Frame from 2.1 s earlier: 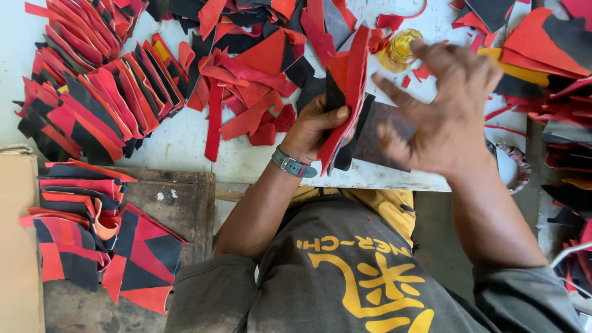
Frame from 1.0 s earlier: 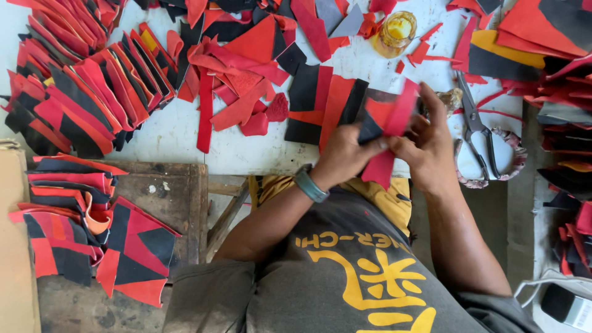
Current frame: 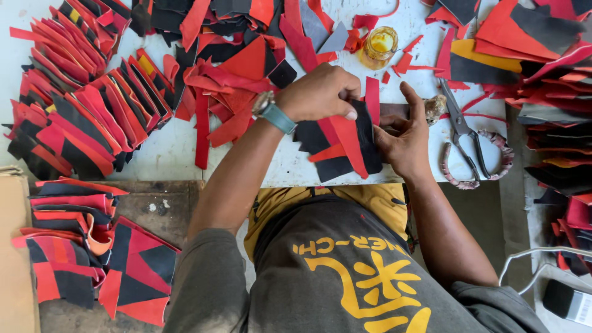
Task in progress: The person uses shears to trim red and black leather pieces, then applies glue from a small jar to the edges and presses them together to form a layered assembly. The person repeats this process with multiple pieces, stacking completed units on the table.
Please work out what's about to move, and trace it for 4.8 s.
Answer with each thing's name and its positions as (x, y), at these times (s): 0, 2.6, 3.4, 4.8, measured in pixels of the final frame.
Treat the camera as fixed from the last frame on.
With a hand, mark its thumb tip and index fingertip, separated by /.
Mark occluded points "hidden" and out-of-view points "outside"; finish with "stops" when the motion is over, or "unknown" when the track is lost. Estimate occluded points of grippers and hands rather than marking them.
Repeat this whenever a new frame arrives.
patchwork leather panel with orange T shape: (339, 143) hidden (58, 147) (125, 67)
right hand: (373, 129)/(404, 87) (265, 100)/(284, 37) (209, 83)/(165, 34) (210, 67)/(170, 17)

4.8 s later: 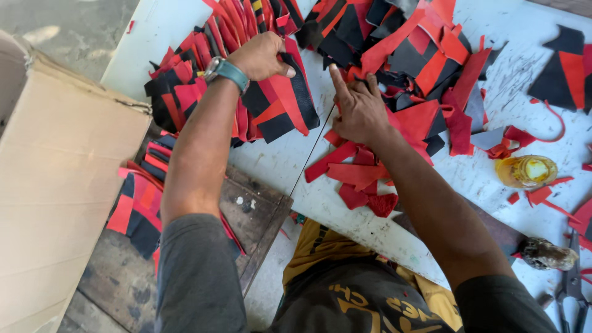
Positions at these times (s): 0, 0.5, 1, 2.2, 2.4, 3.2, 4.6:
patchwork leather panel with orange T shape: (282, 102) (291, 89) (291, 93) (274, 89) stops
patchwork leather panel with black center stripe: hidden hidden hidden hidden (449, 14) (441, 141) (427, 230)
dark brown rectangular template: (486, 229) (486, 229) (486, 229) (486, 229) (486, 229) (486, 229) (586, 257)
glue-covered stone: (548, 254) (548, 254) (548, 254) (548, 254) (548, 254) (558, 178) (548, 183)
left hand: (295, 77)/(295, 61) (306, 69)/(297, 34) (306, 68)/(291, 19) unknown
right hand: (342, 119)/(337, 64) (340, 119)/(330, 64) (351, 154)/(363, 106) (566, 249)/outside outside (570, 202)/outside outside

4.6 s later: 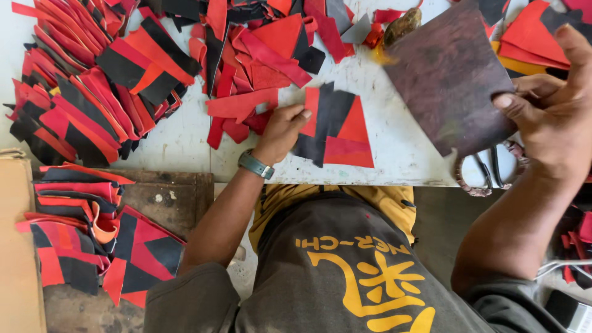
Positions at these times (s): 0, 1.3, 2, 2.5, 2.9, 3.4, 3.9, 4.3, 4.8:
patchwork leather panel with black center stripe: (335, 128) (317, 94) (312, 87) stops
dark brown rectangular template: (450, 81) (348, 126) (343, 126) (333, 124) (347, 118) (337, 118) (352, 114) (328, 108) (328, 108)
left hand: (308, 109)/(309, 111) (291, 122)/(287, 105) (293, 119)/(290, 102) (291, 116)/(287, 102) (371, 120)/(371, 104) (338, 117)/(338, 99) (391, 120)/(392, 106) (506, 80)/(513, 46) (438, 125)/(447, 102)
right hand: (485, 98)/(544, 42) (387, 160)/(413, 106) (386, 158)/(403, 111) (394, 156)/(419, 121) (477, 165)/(526, 133) outside unknown

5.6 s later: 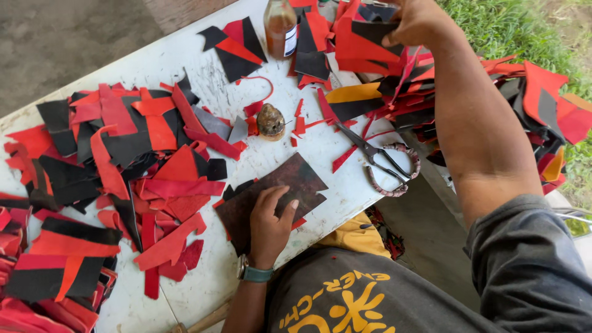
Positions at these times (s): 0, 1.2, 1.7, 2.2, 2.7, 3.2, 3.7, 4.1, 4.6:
dark brown rectangular template: (276, 196) (295, 201) (296, 196) (297, 196) (291, 197) stops
red and black leather piece: (368, 43) (413, 100) (345, 139) (327, 169) (315, 151) (319, 154) (316, 152) (314, 153) (312, 150)
left hand: (294, 201)/(286, 187) (283, 196)/(273, 187) (296, 177)/(286, 175) (300, 173)/(292, 168) (265, 226)/(243, 207) (276, 242)/(246, 214) (276, 243)/(247, 214) (265, 235)/(243, 213) (269, 240)/(246, 214)
right hand: (377, 47)/(379, 14) (428, 115)/(440, 82) (367, 150)/(375, 122) (351, 187)/(356, 157) (352, 195)/(357, 157) (356, 195)/(360, 164) (353, 194)/(357, 164) stops

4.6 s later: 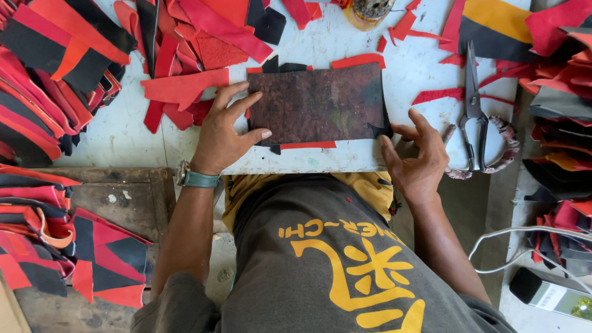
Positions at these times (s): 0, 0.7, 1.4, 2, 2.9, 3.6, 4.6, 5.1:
red and black leather piece: (375, 63) (368, 59) (367, 59) (370, 59) (367, 58) (364, 59) stops
left hand: (270, 137)/(260, 95) (252, 114)/(241, 88) (255, 115)/(242, 85) (258, 115)/(245, 85) (257, 113)/(244, 83) (252, 115)/(274, 98) outside unknown
right hand: (385, 139)/(415, 111) (383, 140)/(411, 115) (381, 140)/(413, 111) (386, 140)/(412, 111) (385, 139)/(410, 110) (363, 126)/(388, 63) (376, 121)/(420, 103) (438, 123)/(475, 108)

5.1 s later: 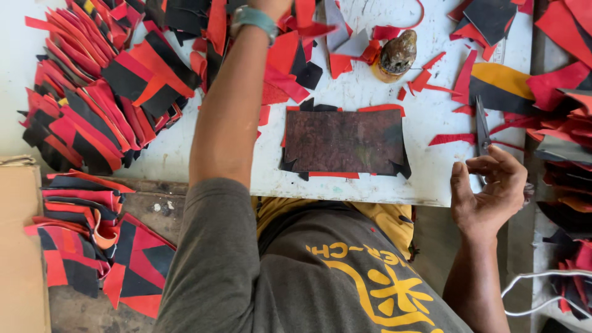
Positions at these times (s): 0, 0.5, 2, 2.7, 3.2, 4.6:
long red leather strip: hidden hidden (426, 89) (413, 83) (410, 106) (344, 87)
shears with wrapped handles: (483, 139) (483, 139) (483, 139) (483, 139) (483, 139) (509, 207)
right hand: (456, 167)/(490, 155) (423, 153)/(454, 134) (427, 125)/(473, 88) (412, 129)/(454, 89) (421, 147)/(463, 109) (474, 257)/(464, 237)

